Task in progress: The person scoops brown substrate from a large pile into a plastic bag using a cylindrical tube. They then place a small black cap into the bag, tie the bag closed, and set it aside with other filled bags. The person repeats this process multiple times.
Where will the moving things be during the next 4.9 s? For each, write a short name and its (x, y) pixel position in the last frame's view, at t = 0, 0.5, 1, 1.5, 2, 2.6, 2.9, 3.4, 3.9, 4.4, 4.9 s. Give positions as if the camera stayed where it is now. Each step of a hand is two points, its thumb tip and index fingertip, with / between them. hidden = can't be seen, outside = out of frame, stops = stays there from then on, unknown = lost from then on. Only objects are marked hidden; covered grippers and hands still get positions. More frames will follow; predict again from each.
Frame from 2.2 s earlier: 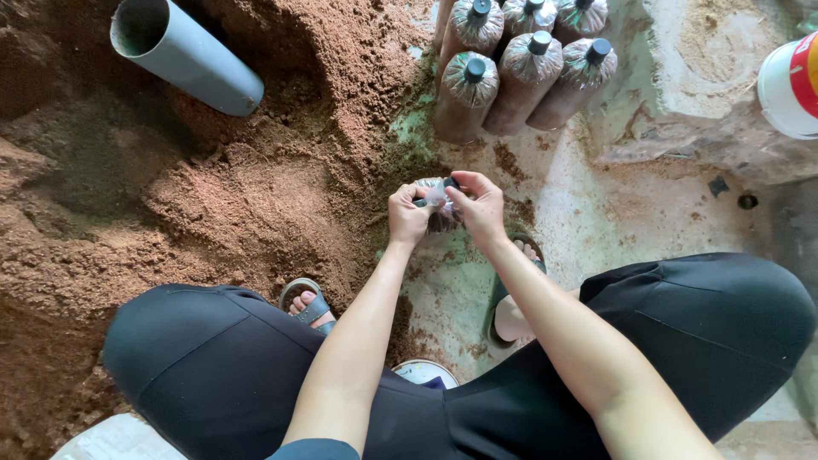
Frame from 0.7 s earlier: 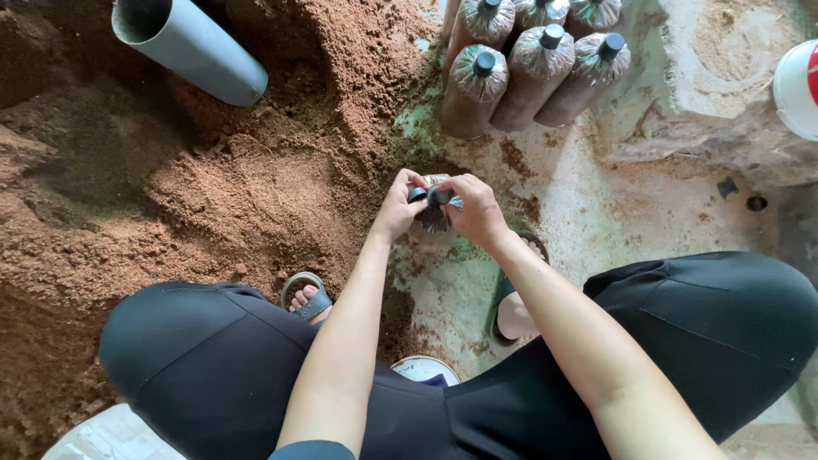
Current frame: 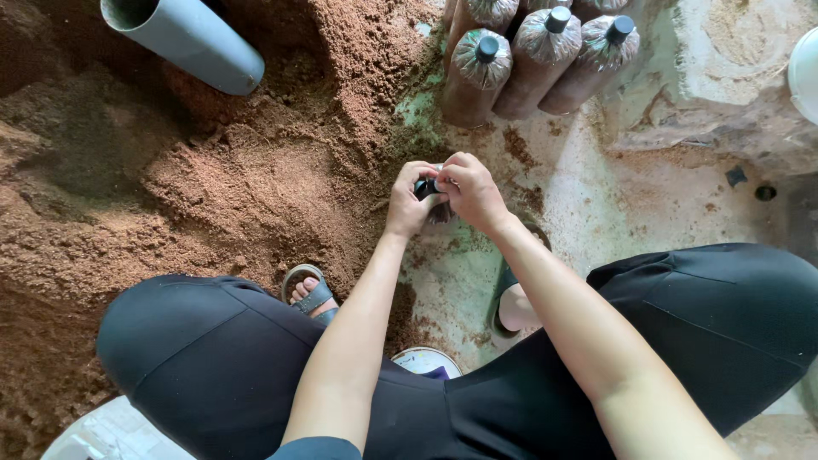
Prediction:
substrate-filled plastic bag: (437, 202) (442, 191) (446, 187) (460, 189) (455, 189) (447, 187) (446, 190) (448, 192) (444, 189) (445, 195) (452, 200)
left hand: (453, 195)/(439, 176) (456, 196)/(441, 180) (456, 195)/(444, 174) (469, 188)/(459, 165) (470, 194)/(457, 172) (462, 196)/(452, 175) (463, 203)/(449, 181) (459, 201)/(446, 180) (451, 202)/(447, 185) (436, 189)/(429, 163) (444, 182)/(436, 165)
right hand: (438, 184)/(440, 182) (456, 188)/(459, 182) (460, 170)/(454, 162) (468, 168)/(468, 172) (470, 166)/(474, 172) (448, 181)/(458, 185) (451, 177)/(457, 185) (450, 183)/(449, 165) (448, 196)/(453, 199) (449, 174)/(453, 175) (450, 180)/(450, 175)

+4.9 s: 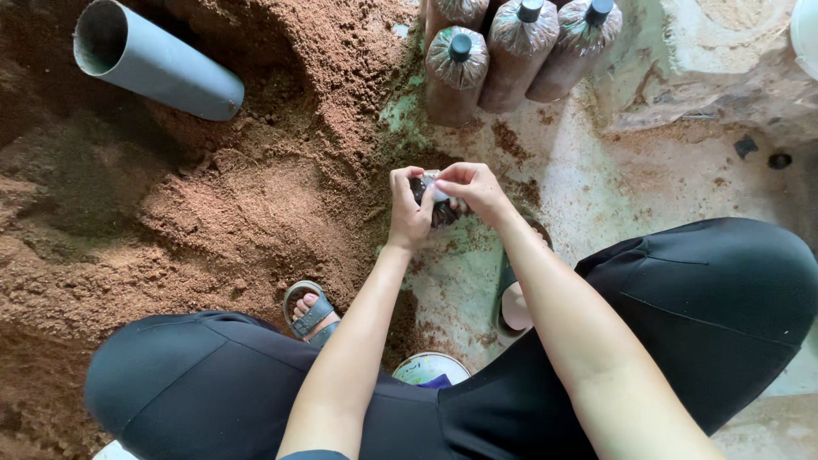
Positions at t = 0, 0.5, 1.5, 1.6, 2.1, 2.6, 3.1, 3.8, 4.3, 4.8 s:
black perforated cap: (417, 187) (425, 197) (437, 184) (436, 185) (429, 192) (433, 197) (438, 195) (441, 192) (437, 193) (439, 186)
left hand: (431, 187)/(421, 172) (450, 204)/(432, 178) (445, 198)/(441, 163) (447, 198)/(439, 172) (435, 201)/(433, 179) (430, 207)/(432, 184) (438, 207)/(436, 188) (452, 203)/(440, 181) (457, 205)/(444, 177) (423, 193)/(410, 161)
right hand: (437, 185)/(437, 179) (441, 183)/(442, 182) (442, 175)/(445, 173) (445, 173)/(446, 171) (426, 200)/(430, 181) (426, 207)/(431, 187) (435, 206)/(444, 191) (441, 198)/(452, 188) (455, 199)/(443, 185) (427, 201)/(449, 185)

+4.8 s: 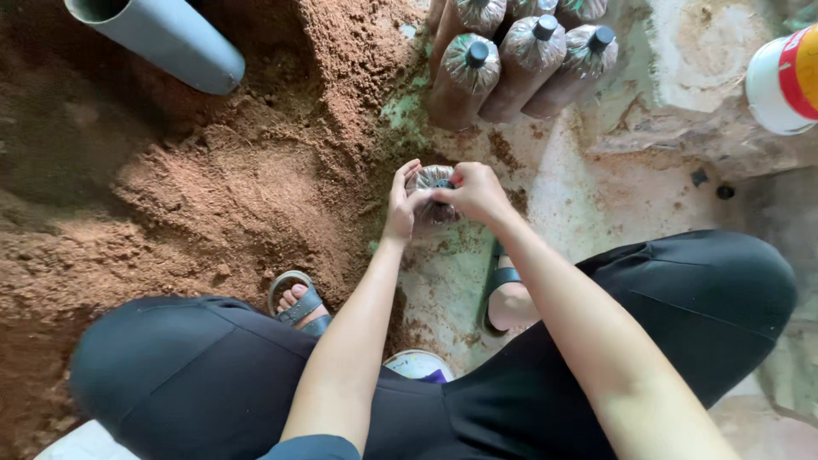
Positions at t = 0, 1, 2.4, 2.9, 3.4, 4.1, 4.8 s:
substrate-filled plastic bag: (436, 195) (544, 128) (583, 125) (603, 102) (603, 102) hidden hidden
black perforated cap: (444, 185) (555, 111) (592, 119) (614, 95) (614, 95) hidden hidden
left hand: (429, 191)/(416, 158) (545, 66)/(538, 86) (569, 104)/(552, 104) (532, 67)/(573, 83) (275, 107)/(296, 92) (116, 377)/(110, 362) (237, 399)/(238, 398)
right hand: (430, 199)/(452, 185) (603, 87)/(574, 119) (594, 152)/(589, 148) (555, 134)/(560, 85) (536, 144)/(528, 133) (134, 217)/(116, 191) (195, 372)/(183, 370)

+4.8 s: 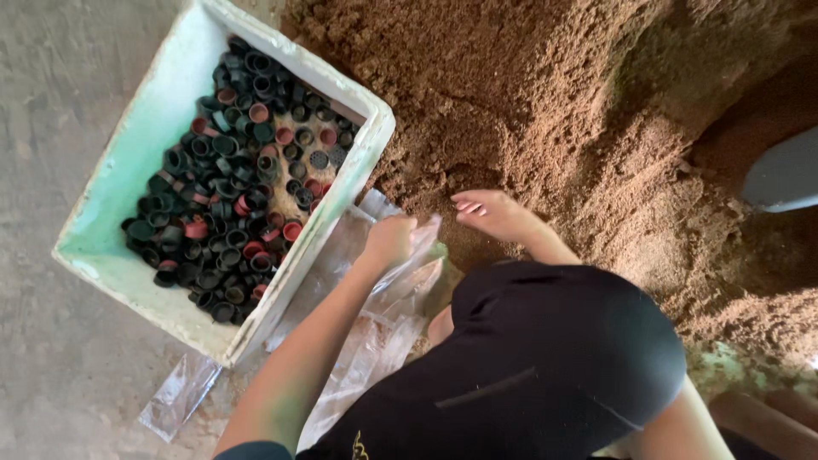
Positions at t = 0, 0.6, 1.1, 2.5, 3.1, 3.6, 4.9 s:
empty clear plastic bag: (409, 262) (539, 133) outside outside outside (802, 332) (782, 295)
left hand: (414, 242)/(410, 239) (523, 159)/(494, 94) outside outside outside (733, 300)/(745, 260) outside
right hand: (459, 219)/(452, 200) (620, 65)/(630, 86) outside outside outside outside outside

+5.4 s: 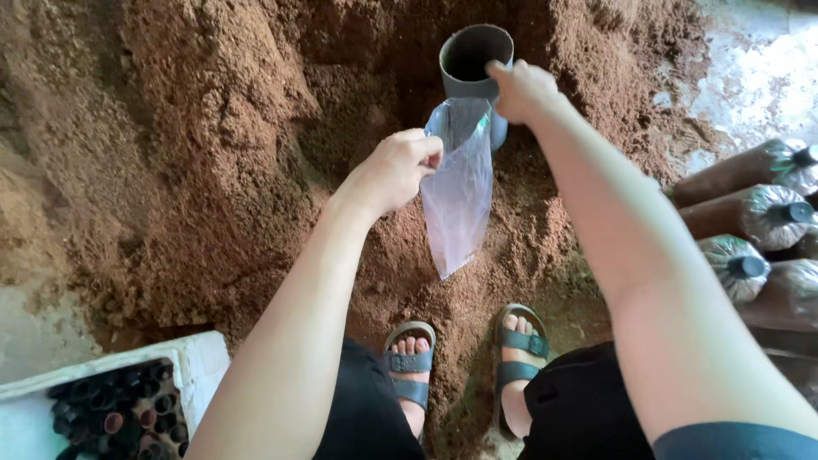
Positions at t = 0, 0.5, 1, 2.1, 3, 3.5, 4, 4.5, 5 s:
grey cylindrical tube: (476, 79) (497, 75) (513, 108) (512, 87) (511, 113) (492, 121) (482, 130) (474, 146) (472, 161)
empty clear plastic bag: (456, 185) (452, 177) (453, 227) (473, 262) (454, 272) (446, 272) (442, 275) (444, 284) (447, 292)
left hand: (432, 171)/(428, 175) (431, 167)/(430, 173) (424, 233)/(436, 233) (448, 237)/(447, 245) (449, 234)/(447, 234) (445, 243)/(448, 246) (441, 236)/(443, 236) (428, 228)/(427, 228) (436, 240)/(415, 237)
right hand: (499, 103)/(490, 68) (485, 75)/(535, 63) (493, 107)/(556, 81) (502, 6)/outside (523, 57)/(603, 67) (511, 68)/(591, 90) (488, 79)/(556, 88) (463, 98)/(528, 86) (457, 112)/(515, 101)

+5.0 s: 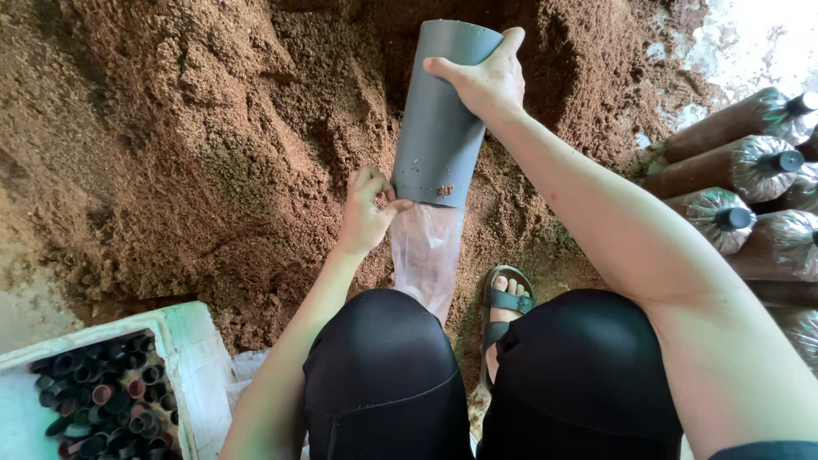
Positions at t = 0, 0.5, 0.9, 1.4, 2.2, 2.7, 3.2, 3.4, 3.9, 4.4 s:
grey cylindrical tube: (446, 114) (455, 118) (452, 126) (428, 167) (428, 129) (453, 25) (422, 79) (427, 79) (438, 85) (468, 90)
empty clear plastic bag: (427, 258) (425, 260) (425, 261) (450, 275) (466, 267) (460, 216) (476, 235) (469, 230) (468, 242) (475, 265)
left hand: (414, 204)/(392, 202) (393, 206)/(384, 213) (394, 196)/(402, 206) (429, 181)/(421, 180) (413, 125)/(428, 147) (436, 37)/(447, 61) (443, 136)/(406, 95) (451, 136)/(412, 97) (462, 152)/(409, 97) (478, 160)/(428, 100)
right hand: (430, 61)/(493, 48) (456, 56)/(511, 56) (459, 65)/(517, 70) (432, 164)/(465, 143) (497, 242)/(499, 219) (470, 189)/(470, 188) (473, 197)/(477, 193) (471, 200)/(476, 196) (470, 186)/(481, 185) (483, 172)/(503, 176)

